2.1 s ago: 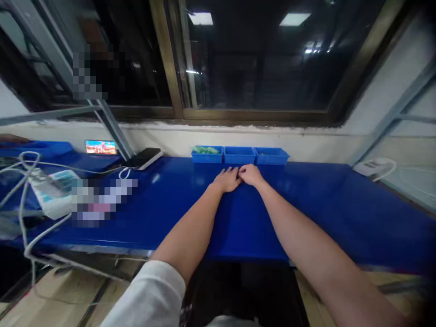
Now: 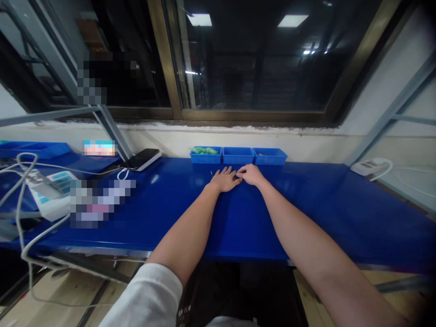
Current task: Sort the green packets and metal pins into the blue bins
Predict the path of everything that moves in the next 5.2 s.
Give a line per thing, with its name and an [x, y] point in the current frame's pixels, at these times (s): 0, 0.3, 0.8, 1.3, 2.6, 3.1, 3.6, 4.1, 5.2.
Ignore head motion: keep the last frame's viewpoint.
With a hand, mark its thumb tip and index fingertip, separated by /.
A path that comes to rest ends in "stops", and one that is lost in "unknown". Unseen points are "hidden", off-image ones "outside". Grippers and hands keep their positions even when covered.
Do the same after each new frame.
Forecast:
thin metal pin: hidden [236, 175] [237, 166] hidden hidden hidden hidden hidden hidden
thin metal pin: hidden hidden hidden hidden hidden hidden [238, 171] [235, 170] [254, 158]
left hand: [243, 180]/[237, 171] [242, 179]/[237, 171] [234, 168]/[236, 170] [244, 180]/[237, 171] [244, 183]/[234, 171] [245, 181]/[237, 171] [239, 173]/[239, 172] [233, 169]/[235, 171] [236, 170]/[233, 166]
right hand: [237, 175]/[236, 175] [238, 173]/[237, 175] [239, 164]/[239, 165] unknown

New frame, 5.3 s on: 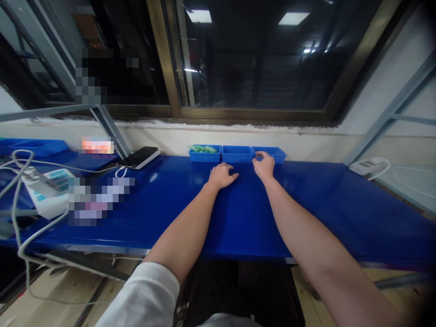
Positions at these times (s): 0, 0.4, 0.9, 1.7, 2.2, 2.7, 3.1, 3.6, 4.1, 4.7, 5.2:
left hand: [238, 174]/[234, 169] [239, 177]/[236, 172] [240, 178]/[237, 170] [240, 182]/[233, 159] [232, 169]/[234, 164] [234, 167]/[236, 171] [235, 166]/[233, 163] [241, 176]/[232, 168] [240, 178]/[234, 165] [239, 179]/[233, 168] [240, 179]/[240, 169]
right hand: [254, 158]/[254, 153] [255, 165]/[259, 151] [238, 169]/[234, 166] [234, 175]/[232, 176] [238, 163]/[237, 170] [238, 162]/[237, 164] [245, 158]/[243, 160] [249, 164]/[257, 151] [234, 173]/[233, 173] [233, 175]/[232, 172] [238, 173]/[236, 175]

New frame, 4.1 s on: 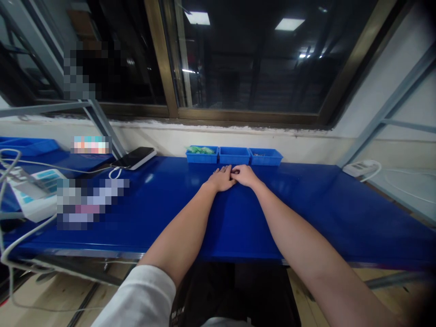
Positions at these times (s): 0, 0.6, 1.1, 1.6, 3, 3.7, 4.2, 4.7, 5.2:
thin metal pin: hidden hidden [235, 171] [236, 165] [253, 155] hidden hidden hidden hidden
left hand: [237, 180]/[231, 166] [236, 180]/[230, 170] [237, 181]/[237, 171] [236, 179]/[235, 161] [233, 171]/[227, 167] [229, 173]/[227, 166] [227, 172]/[230, 172] [228, 169]/[229, 167] [226, 173]/[230, 174]
right hand: [231, 175]/[230, 174] [229, 177]/[229, 173] [235, 175]/[233, 177] [236, 165]/[235, 169] [251, 159]/[253, 154] [234, 173]/[230, 169] unknown

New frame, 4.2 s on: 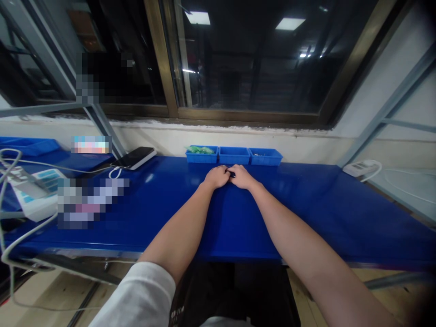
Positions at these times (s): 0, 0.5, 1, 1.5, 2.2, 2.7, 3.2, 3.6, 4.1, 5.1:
thin metal pin: hidden hidden [230, 172] [233, 164] [254, 154] hidden hidden hidden hidden hidden
thin metal pin: hidden hidden hidden hidden [239, 177] [239, 177] [235, 173] [232, 169] [234, 164] hidden
left hand: [227, 172]/[229, 171] [228, 169]/[228, 167] [226, 173]/[230, 174] [231, 167]/[235, 166] [227, 171]/[222, 168] [226, 170]/[225, 171] [237, 172]/[232, 170] [227, 171]/[232, 169] [230, 167]/[233, 168] [228, 175]/[221, 172]

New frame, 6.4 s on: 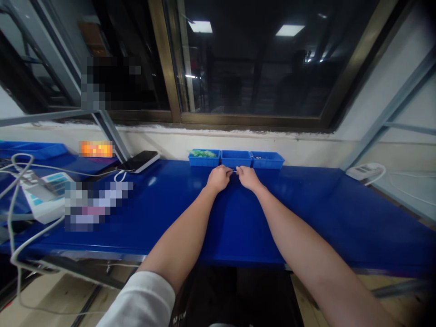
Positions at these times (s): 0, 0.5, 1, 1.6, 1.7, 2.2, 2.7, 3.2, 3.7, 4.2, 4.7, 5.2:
thin metal pin: [234, 171] [242, 163] [255, 159] hidden hidden hidden hidden hidden hidden hidden hidden hidden
thin metal pin: hidden hidden hidden hidden hidden hidden hidden hidden [232, 175] [233, 173] [234, 169] [259, 158]
left hand: [230, 172]/[233, 173] [232, 169]/[228, 160] [230, 171]/[226, 163] [232, 174]/[228, 165] [232, 174]/[228, 165] [230, 173]/[227, 165] [234, 177]/[232, 171] [231, 178]/[233, 175] [228, 178]/[231, 180] [231, 177]/[232, 172] [230, 169]/[232, 169] [220, 170]/[222, 167]
right hand: [237, 168]/[236, 175] [242, 166]/[240, 162] [254, 162]/[253, 157] [245, 166]/[245, 159] [248, 166]/[248, 159] [253, 166]/[260, 153] [246, 167]/[245, 163] [234, 176]/[229, 169] [235, 175]/[233, 174] [236, 173]/[234, 174] [237, 168]/[237, 170] [254, 165]/[258, 155]

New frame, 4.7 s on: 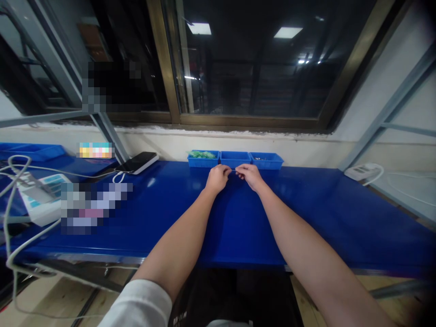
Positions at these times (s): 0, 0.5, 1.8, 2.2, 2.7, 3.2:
thin metal pin: [233, 170] [258, 159] hidden hidden hidden hidden
thin metal pin: hidden [225, 179] [231, 173] [243, 166] hidden hidden
left hand: [229, 170]/[231, 169] [219, 171]/[221, 168] [227, 176]/[231, 176] [231, 175]/[231, 170] [231, 178]/[231, 176] [231, 178]/[231, 176]
right hand: [236, 168]/[236, 170] [253, 165]/[257, 155] [233, 173]/[233, 174] [243, 166]/[241, 167] [250, 167]/[258, 154] [249, 169]/[248, 167]

